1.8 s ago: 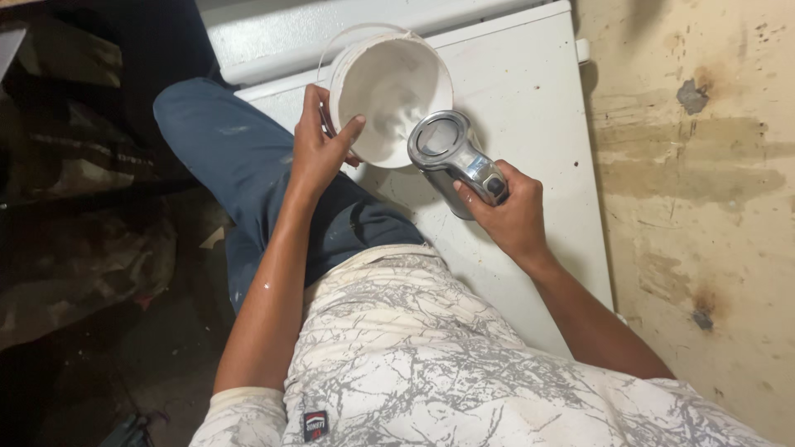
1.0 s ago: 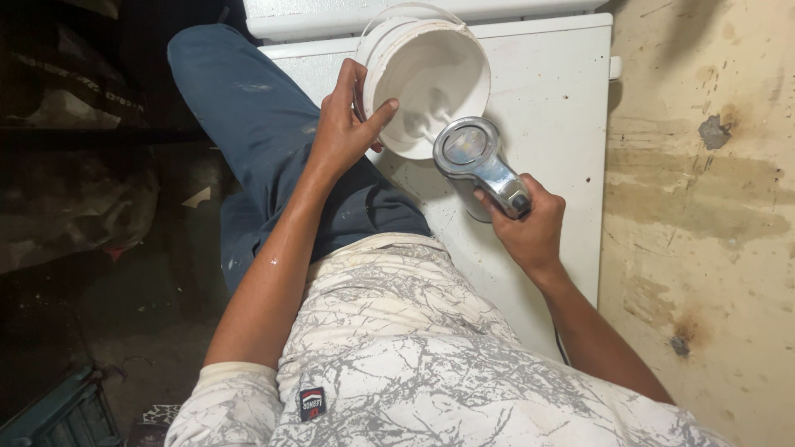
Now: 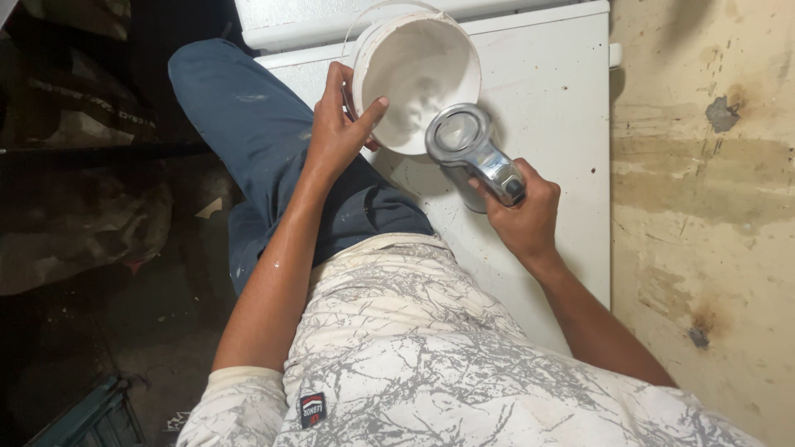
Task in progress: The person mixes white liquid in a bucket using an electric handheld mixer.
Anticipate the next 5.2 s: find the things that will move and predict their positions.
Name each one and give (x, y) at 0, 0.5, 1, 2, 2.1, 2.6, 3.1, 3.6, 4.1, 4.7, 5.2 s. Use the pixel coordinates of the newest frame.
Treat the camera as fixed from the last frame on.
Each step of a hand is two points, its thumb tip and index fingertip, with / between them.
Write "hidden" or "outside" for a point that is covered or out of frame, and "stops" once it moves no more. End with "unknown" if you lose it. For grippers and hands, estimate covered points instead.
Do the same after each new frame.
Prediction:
white plastic bucket: (416, 82) (418, 81) (413, 81) (405, 66) (403, 68) (404, 65) (406, 66) (407, 76) stops
chrome electric hand mixer: (473, 154) (469, 159) (477, 149) (482, 144) (485, 144) (486, 136) (467, 139) stops
right hand: (474, 181)/(492, 179) (473, 186)/(494, 187) (479, 176)/(499, 174) (487, 172)/(499, 152) (489, 170)/(499, 150) (494, 165)/(517, 159) (475, 167)/(498, 166) (474, 167)/(495, 163) (472, 165)/(487, 153) (473, 159)/(491, 151) (471, 165)/(489, 161)

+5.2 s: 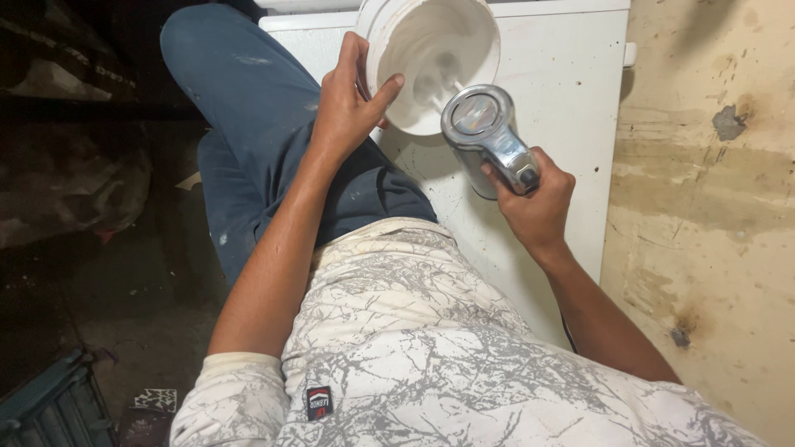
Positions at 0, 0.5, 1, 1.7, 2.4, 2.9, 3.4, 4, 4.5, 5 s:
chrome electric hand mixer: (489, 138) (482, 139) (484, 136) (488, 137) (490, 135) (491, 147) (495, 137) (479, 139) (479, 134) (473, 138)
left hand: (400, 77)/(371, 59) (401, 78)/(371, 61) (400, 76)/(371, 59) (401, 79)/(370, 63) (417, 103)/(393, 75) (398, 79)/(372, 62) (404, 87)/(377, 66) (391, 69)/(363, 55) (389, 72)/(362, 57) (401, 85)/(375, 68)

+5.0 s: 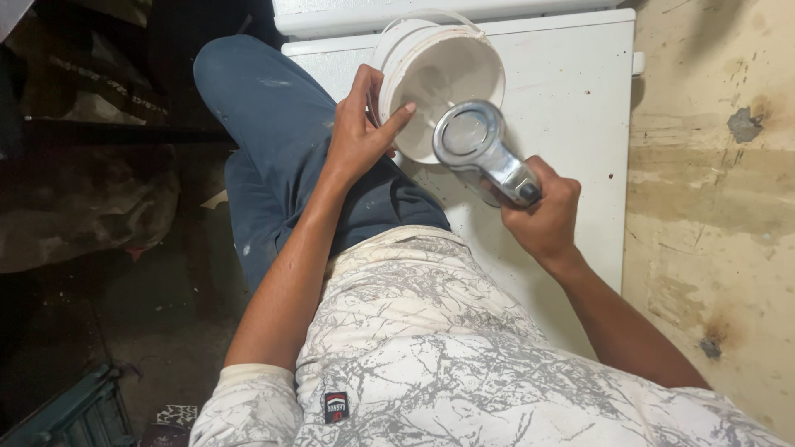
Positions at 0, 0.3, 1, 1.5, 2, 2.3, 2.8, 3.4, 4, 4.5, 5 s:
white plastic bucket: (440, 91) (435, 76) (434, 84) (427, 79) (425, 79) (433, 96) (434, 89) (424, 81) (421, 82) (428, 88) (433, 85)
chrome electric hand mixer: (483, 153) (503, 149) (501, 149) (491, 154) (491, 154) (498, 134) (479, 166) (485, 157) stops
left hand: (412, 105)/(387, 90) (404, 93)/(376, 80) (406, 95)/(381, 85) (399, 93)/(374, 81) (399, 91)/(373, 81) (411, 110)/(382, 88) (405, 104)/(382, 90) (398, 94)/(373, 83) (400, 93)/(373, 83) (405, 101)/(375, 86) (410, 101)/(381, 90)
right hand: (489, 183)/(511, 185) (508, 177)/(525, 182) (507, 177)/(528, 183) (500, 183)/(517, 184) (492, 180)/(514, 187) (496, 162)/(524, 170) (484, 196)/(506, 198) (488, 186)/(512, 193) (490, 182)/(514, 184) (483, 183)/(507, 184) (488, 183)/(503, 178)

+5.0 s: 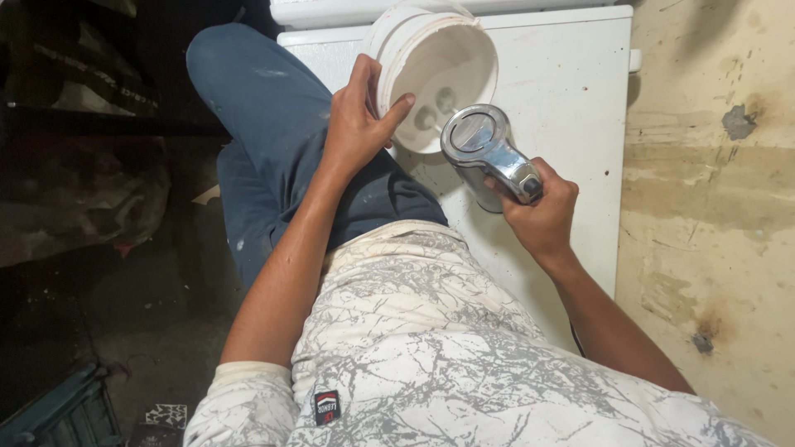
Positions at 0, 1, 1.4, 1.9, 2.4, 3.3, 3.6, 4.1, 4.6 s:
right hand: (490, 180)/(506, 175) (491, 177)/(510, 174) (493, 180)/(511, 179) (492, 184)/(516, 190) (497, 187)/(521, 191) (494, 189)/(516, 195) (491, 186)/(514, 192) (498, 175)/(515, 171) (488, 189)/(506, 185)

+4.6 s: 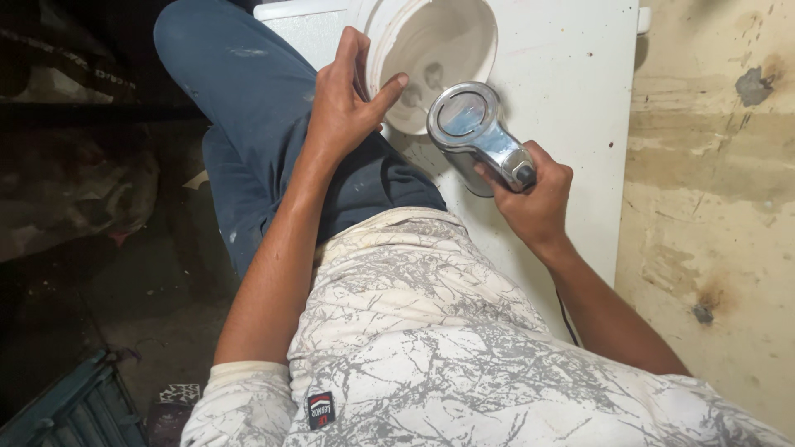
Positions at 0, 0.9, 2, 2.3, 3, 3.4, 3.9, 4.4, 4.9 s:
chrome electric hand mixer: (478, 135) (480, 129) (474, 136) (483, 125) (468, 136) (476, 133) (484, 129) (484, 125) (477, 114)
left hand: (405, 78)/(371, 58) (400, 82)/(366, 57) (394, 79)/(360, 56) (395, 82)/(361, 57) (389, 81)/(358, 58) (389, 80)/(358, 57) (390, 82)/(358, 57) (391, 78)/(357, 53) (388, 75)/(355, 44)
right hand: (480, 168)/(499, 162) (481, 160)/(500, 148) (476, 166)/(496, 159) (483, 155)/(501, 145) (475, 166)/(496, 163) (481, 162)/(506, 161) (488, 156)/(511, 149) (486, 152)/(508, 150) (478, 146)/(503, 143)

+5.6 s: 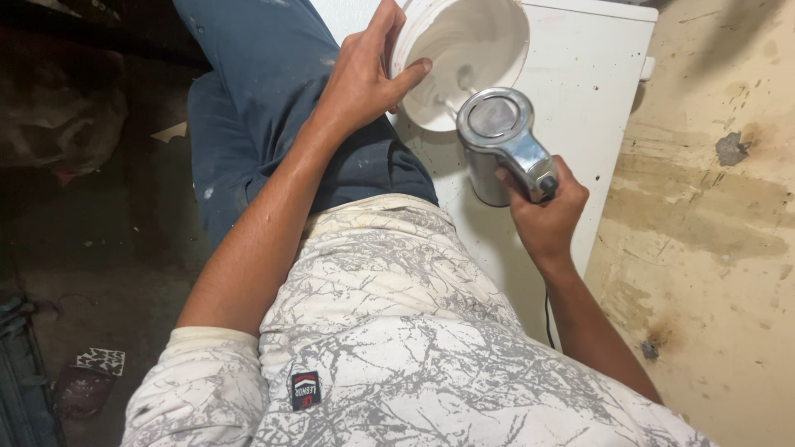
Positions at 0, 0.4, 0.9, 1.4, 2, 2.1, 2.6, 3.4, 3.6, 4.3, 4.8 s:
chrome electric hand mixer: (503, 143) (520, 116) (509, 140) (499, 133) (521, 122) (513, 124) (518, 128) (499, 134) (508, 133) (512, 131) (499, 141)
right hand: (500, 171)/(521, 171) (511, 145)/(534, 141) (504, 166)/(526, 163) (493, 162)/(518, 164) (512, 149)/(533, 147) (505, 152)/(526, 150) (511, 153)/(532, 150) (498, 164)/(519, 167) (503, 159)/(524, 159) (506, 156)/(530, 157) (496, 167)/(517, 167)

